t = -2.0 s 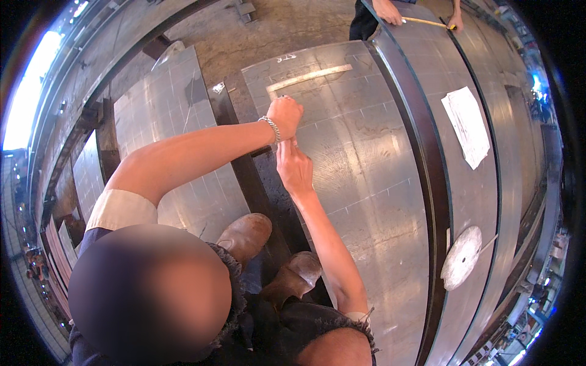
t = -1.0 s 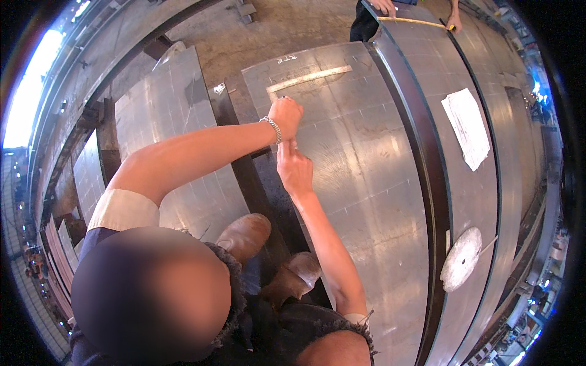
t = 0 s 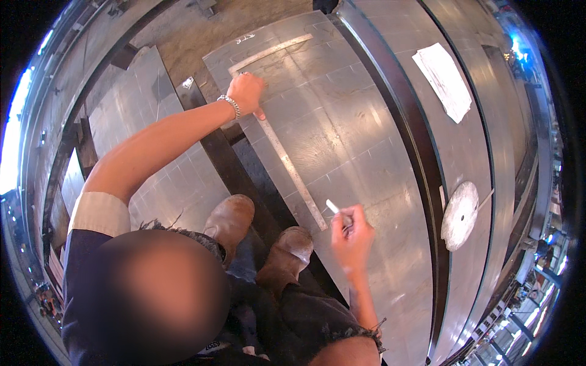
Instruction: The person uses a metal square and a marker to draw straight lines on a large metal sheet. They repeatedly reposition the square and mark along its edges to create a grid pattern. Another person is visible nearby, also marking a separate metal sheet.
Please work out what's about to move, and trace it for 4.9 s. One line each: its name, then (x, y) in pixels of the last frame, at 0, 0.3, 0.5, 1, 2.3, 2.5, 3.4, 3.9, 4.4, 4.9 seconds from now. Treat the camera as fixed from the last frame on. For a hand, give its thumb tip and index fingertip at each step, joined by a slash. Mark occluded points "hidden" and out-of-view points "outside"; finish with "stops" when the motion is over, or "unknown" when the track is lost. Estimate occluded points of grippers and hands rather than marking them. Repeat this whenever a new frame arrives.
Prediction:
L-shaped metal square: (275, 143) (274, 135) (271, 134) (280, 140) (257, 122) (277, 110) (285, 136) (287, 135) (298, 137) (299, 138)
white chalk marker: (335, 210) (338, 207) (330, 209) (343, 209) (328, 219) (332, 218) hidden hidden hidden hidden
left hand: (261, 120)/(252, 92) (254, 96)/(245, 83) (235, 76)/(227, 72) (249, 69)/(241, 64) (226, 39)/(226, 44) (243, 15)/(247, 21) (245, 68)/(234, 68) (238, 84)/(230, 75) (249, 80)/(242, 75) (249, 80)/(242, 75)
right hand: (334, 217)/(339, 210) (328, 222)/(334, 209) (315, 225)/(323, 213) (329, 224)/(337, 211) (319, 222)/(327, 212) (325, 216)/(331, 211) (331, 216)/(339, 209) (333, 224)/(340, 220) (339, 231)/(347, 227) (339, 229)/(348, 224)

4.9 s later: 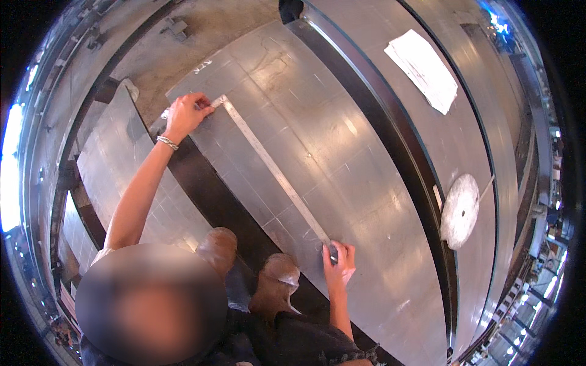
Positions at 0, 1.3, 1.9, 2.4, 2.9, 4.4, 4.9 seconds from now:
left hand: (211, 110)/(205, 106) (214, 110)/(209, 106) (218, 110)/(214, 107) (203, 115)/(199, 107) (188, 108)/(183, 96) (215, 107)/(214, 102) (214, 109)/(211, 103)

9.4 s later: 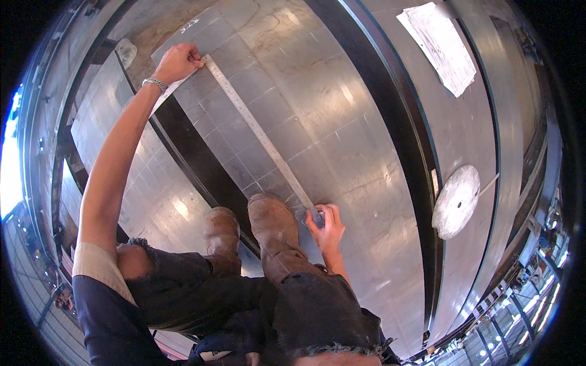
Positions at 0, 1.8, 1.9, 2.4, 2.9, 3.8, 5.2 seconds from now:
left hand: (200, 63)/(194, 58) (202, 68)/(195, 62) (202, 66)/(196, 60) (203, 65)/(197, 60) (205, 64)/(200, 59) (232, 96)/(203, 68) (234, 93)/(207, 64)
right hand: (308, 212)/(318, 209) (309, 215)/(319, 211) (309, 213)/(318, 210) (309, 212)/(318, 209) (311, 212)/(320, 209) (312, 211)/(320, 208) (244, 102)/(247, 91)

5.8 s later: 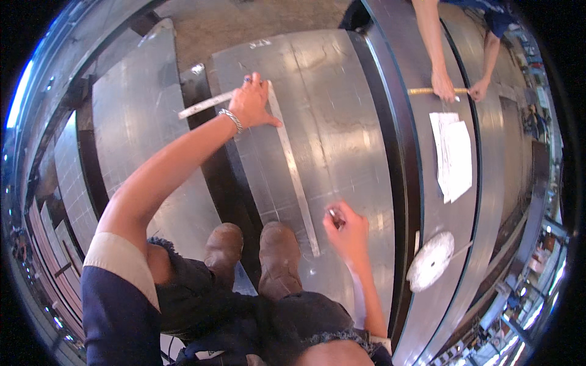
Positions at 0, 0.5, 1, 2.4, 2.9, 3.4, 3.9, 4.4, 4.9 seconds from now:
L-shaped metal square: (290, 160) (293, 156) (262, 123) (251, 114) stops
white chalk marker: (335, 218) (323, 244) (299, 210) hidden hidden hidden hidden hidden hidden
left hand: (277, 124)/(259, 84) (226, 91)/(217, 80) (188, 78)/(190, 69) (239, 60)/(231, 47) stops
right hand: (324, 214)/(328, 210) (312, 248)/(323, 240) (290, 211)/(300, 207) (271, 197)/(276, 192) stops

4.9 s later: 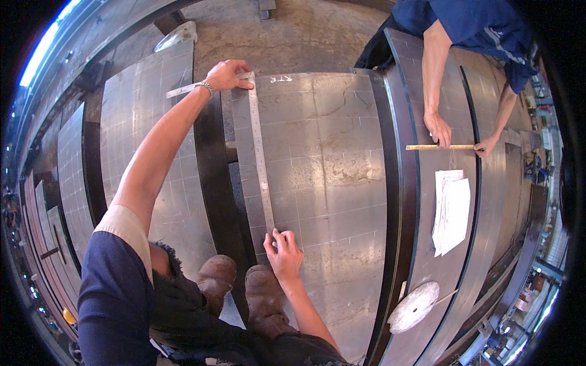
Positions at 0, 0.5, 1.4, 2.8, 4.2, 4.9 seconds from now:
white chalk marker: hidden hidden (277, 243) (278, 243) (275, 241) (284, 232)
left hand: (252, 88)/(247, 71) (252, 88)/(247, 71) (252, 88)/(246, 71) (253, 87)/(249, 71) (252, 94)/(249, 86) (257, 127)/(251, 92)
right hand: (269, 236)/(275, 233) (270, 236)/(275, 234) (269, 236)/(276, 235) (270, 235)/(277, 235) (270, 234)/(276, 233) (277, 222)/(280, 221)

